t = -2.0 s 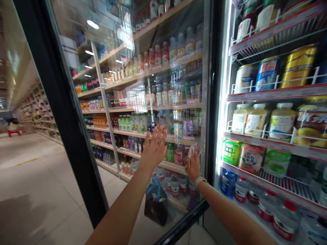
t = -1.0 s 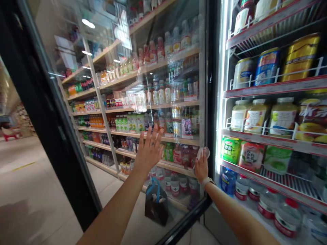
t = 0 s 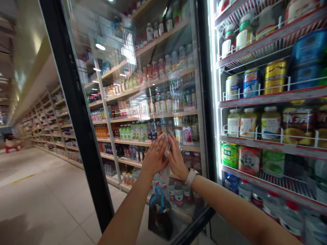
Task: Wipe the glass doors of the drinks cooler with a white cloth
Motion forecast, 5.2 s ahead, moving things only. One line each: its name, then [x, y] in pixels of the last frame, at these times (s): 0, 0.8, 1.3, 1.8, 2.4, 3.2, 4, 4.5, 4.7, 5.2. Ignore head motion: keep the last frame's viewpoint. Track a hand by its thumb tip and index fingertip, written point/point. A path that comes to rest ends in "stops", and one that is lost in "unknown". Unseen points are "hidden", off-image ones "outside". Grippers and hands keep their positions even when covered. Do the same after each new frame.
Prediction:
white cloth: [166, 151] [161, 139] [161, 166] [161, 158] [162, 148] [164, 158] [165, 155] [166, 149] [167, 150] [166, 141]
black-framed glass cooler door: [146, 109] [150, 108] [153, 111] [157, 109] [160, 111] stops
left hand: [168, 155]/[168, 140] [158, 144]/[162, 129] [158, 167]/[164, 154] [160, 164]/[164, 153] [164, 156]/[165, 144] [168, 166]/[166, 153] [166, 161]/[166, 148] [168, 157]/[168, 145] [168, 156]/[169, 143] [168, 150]/[168, 137]
right hand: [167, 152]/[169, 136] [168, 144]/[166, 131] [167, 144]/[165, 131] [165, 143]/[163, 131] [166, 143]/[163, 132] [169, 145]/[167, 132] stops

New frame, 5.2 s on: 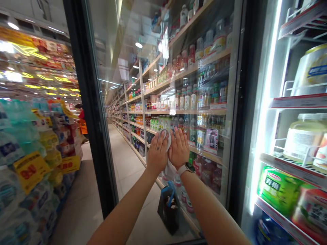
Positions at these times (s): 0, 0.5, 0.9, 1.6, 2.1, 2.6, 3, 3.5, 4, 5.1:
white cloth: [167, 140] [159, 129] [152, 163] [142, 168] [129, 146] [123, 158] [124, 163] [147, 133] [158, 170] [162, 173]
black-framed glass cooler door: [168, 108] [168, 107] [169, 108] [172, 110] [174, 109] [174, 110] [176, 110] [172, 109] [168, 107] [166, 109]
left hand: [166, 150]/[168, 137] [159, 134]/[160, 120] [154, 167]/[157, 155] [142, 167]/[140, 155] [127, 140]/[119, 128] [123, 153]/[115, 142] [125, 159]/[116, 148] [148, 131]/[145, 117] [158, 167]/[165, 156] [163, 173]/[167, 161]
right hand: [172, 145]/[170, 131] [171, 145]/[170, 132] [171, 146]/[171, 131] [170, 145]/[169, 131] [170, 145]/[169, 131] [170, 145]/[169, 132] [170, 145]/[169, 131] [170, 145]/[169, 131] [170, 145]/[169, 131] [170, 152]/[170, 139]

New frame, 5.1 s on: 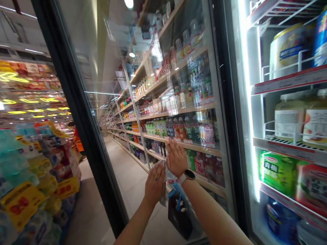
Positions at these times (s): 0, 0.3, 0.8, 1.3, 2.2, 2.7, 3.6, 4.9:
white cloth: [162, 178] [159, 143] [163, 180] [160, 154] [164, 163] [158, 138] [161, 151] [160, 153]
black-framed glass cooler door: [156, 112] [155, 111] [156, 111] [151, 112] [150, 113] [148, 112] stops
left hand: [163, 178]/[166, 166] [159, 146]/[158, 133] [163, 177]/[167, 165] [162, 158]/[160, 147] [165, 166]/[164, 155] [159, 142]/[158, 130] [162, 155]/[162, 144] [160, 158]/[161, 145]

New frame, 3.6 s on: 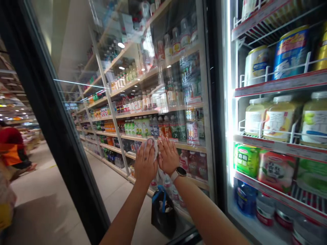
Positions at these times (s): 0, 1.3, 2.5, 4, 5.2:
white cloth: [154, 151] [153, 154] [157, 168] [149, 144] [147, 184]
black-framed glass cooler door: [135, 109] [135, 108] [137, 113] [135, 110] [145, 121]
left hand: [155, 156]/[154, 144] [152, 159]/[153, 145] [156, 172]/[159, 161] [150, 148]/[150, 135] [150, 185]/[150, 171]

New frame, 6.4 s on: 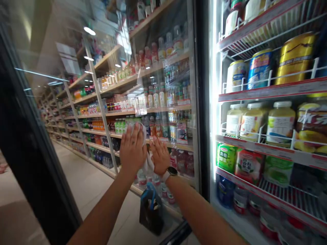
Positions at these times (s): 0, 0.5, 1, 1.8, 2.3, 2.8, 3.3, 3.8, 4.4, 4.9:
white cloth: [144, 142] [144, 188] [143, 148] [128, 144] [132, 196] [143, 149] [138, 151] [143, 177] [127, 151] [123, 198]
left hand: [144, 143]/[143, 127] [143, 181]/[147, 168] [144, 152]/[144, 138] [130, 148]/[128, 133] [133, 185]/[139, 171] [142, 153]/[144, 140] [138, 155]/[140, 142] [142, 175]/[146, 162] [127, 151]/[124, 137] [121, 186]/[126, 173]

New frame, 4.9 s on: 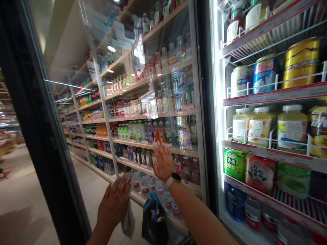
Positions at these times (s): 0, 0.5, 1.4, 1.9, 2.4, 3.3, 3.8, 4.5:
white cloth: [128, 208] [107, 177] [140, 151] [146, 175] [147, 196] [146, 163] [150, 167] [139, 164]
black-framed glass cooler door: [129, 114] [127, 115] [133, 120] [133, 119] [133, 120] [132, 120] [134, 114] [132, 115]
left hand: [126, 195]/[131, 180] [110, 172]/[101, 161] [143, 159]/[143, 145] [148, 180]/[151, 167] [148, 193]/[157, 181] [147, 163]/[150, 148] [148, 171]/[151, 155] [131, 170]/[133, 156]
right hand: [155, 161]/[153, 146] [156, 162]/[154, 147] [157, 161]/[155, 147] [156, 161]/[155, 146] [156, 161]/[154, 146] [156, 161]/[154, 147] [154, 166]/[152, 150] [134, 175]/[139, 157]

